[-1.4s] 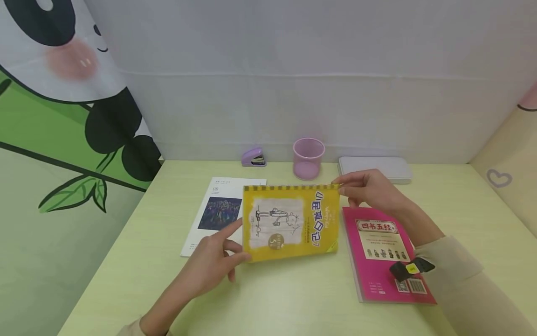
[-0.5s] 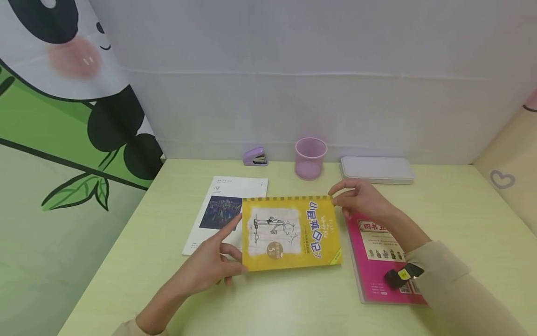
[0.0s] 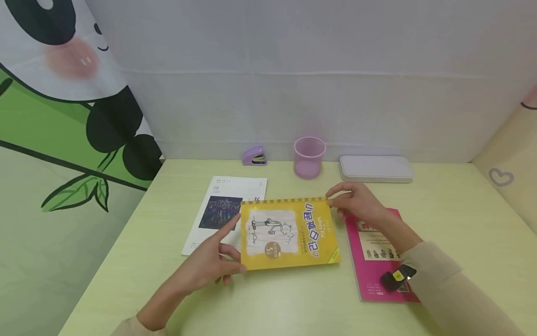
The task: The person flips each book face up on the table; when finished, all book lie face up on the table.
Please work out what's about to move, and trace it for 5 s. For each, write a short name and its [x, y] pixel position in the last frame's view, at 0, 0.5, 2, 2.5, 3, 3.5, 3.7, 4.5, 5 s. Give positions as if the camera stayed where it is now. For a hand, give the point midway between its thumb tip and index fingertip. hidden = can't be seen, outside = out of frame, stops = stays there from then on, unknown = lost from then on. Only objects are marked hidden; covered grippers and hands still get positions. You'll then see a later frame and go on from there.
left hand: [237, 239] [236, 239] [235, 246] [235, 246] [229, 225] [235, 217] [236, 219] [234, 225] [232, 229]
right hand: [320, 199] [315, 206] [311, 214] [312, 214] [316, 216] [321, 237] [321, 243] [322, 238] [327, 235]

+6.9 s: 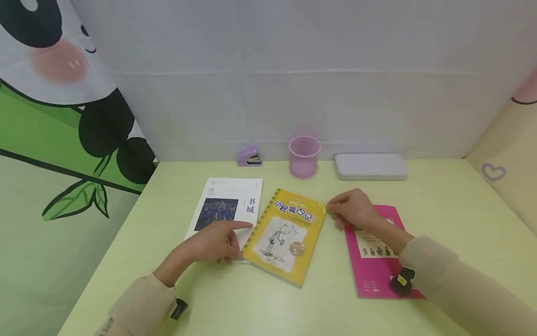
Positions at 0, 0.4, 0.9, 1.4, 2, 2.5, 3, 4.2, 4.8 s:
yellow cartoon book: [286, 235] [291, 227] [292, 226] [295, 220] [296, 216] stops
left hand: [241, 241] [251, 239] [256, 240] [259, 235] [262, 231] stops
right hand: [319, 207] [313, 205] [312, 203] [312, 199] stops

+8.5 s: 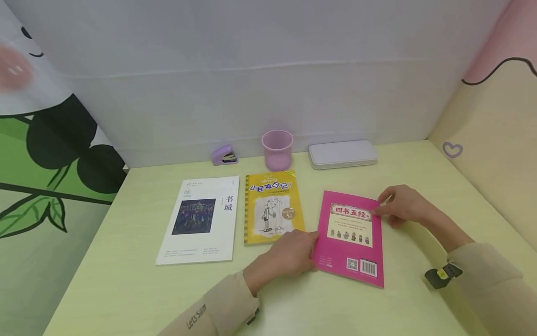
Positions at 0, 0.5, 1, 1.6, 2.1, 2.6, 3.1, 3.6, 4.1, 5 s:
pink illustrated book: [350, 236] [352, 236] [352, 235] [352, 237] [352, 237] [350, 231] [345, 225] [347, 217] [343, 211] [331, 207]
left hand: [312, 255] [311, 257] [310, 259] [309, 258] [312, 260] [313, 260] [314, 259] [308, 255] [298, 246] [280, 210]
right hand: [366, 209] [371, 201] [372, 197] [371, 199] [372, 199] [373, 194] [371, 191] [368, 184] [371, 178] [362, 178]

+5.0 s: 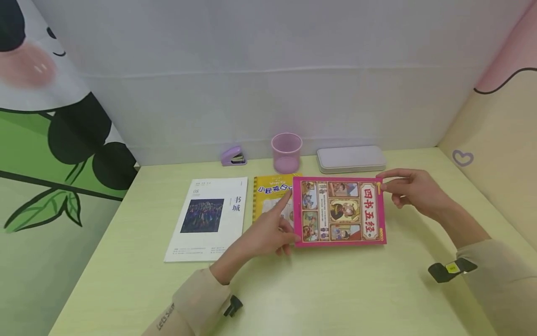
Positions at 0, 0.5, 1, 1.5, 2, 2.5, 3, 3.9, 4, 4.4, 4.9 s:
pink illustrated book: [339, 211] [336, 215] [329, 217] [327, 219] stops
left hand: [288, 212] [285, 215] [282, 218] [280, 220] [281, 221] [282, 221] [275, 209] [277, 200] [277, 200] [278, 201] [278, 207]
right hand: [371, 183] [366, 186] [358, 188] [357, 196] [354, 200] [352, 203] [355, 207] [359, 230] [358, 231] [357, 231] [359, 224]

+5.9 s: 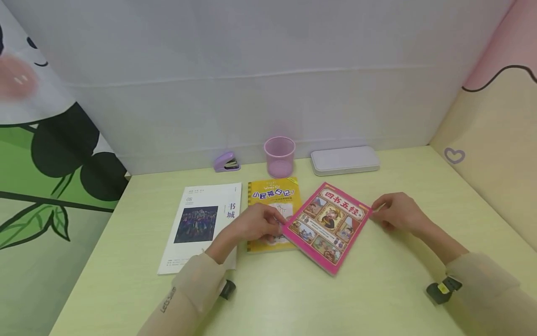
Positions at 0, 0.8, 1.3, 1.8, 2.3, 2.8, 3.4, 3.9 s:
pink illustrated book: [328, 227] [333, 226] [336, 225] [339, 224] [342, 222] [344, 220] [342, 217] [341, 216]
left hand: [277, 228] [291, 233] [297, 232] [304, 234] [307, 234] [309, 233] stops
right hand: [362, 213] [358, 207] stops

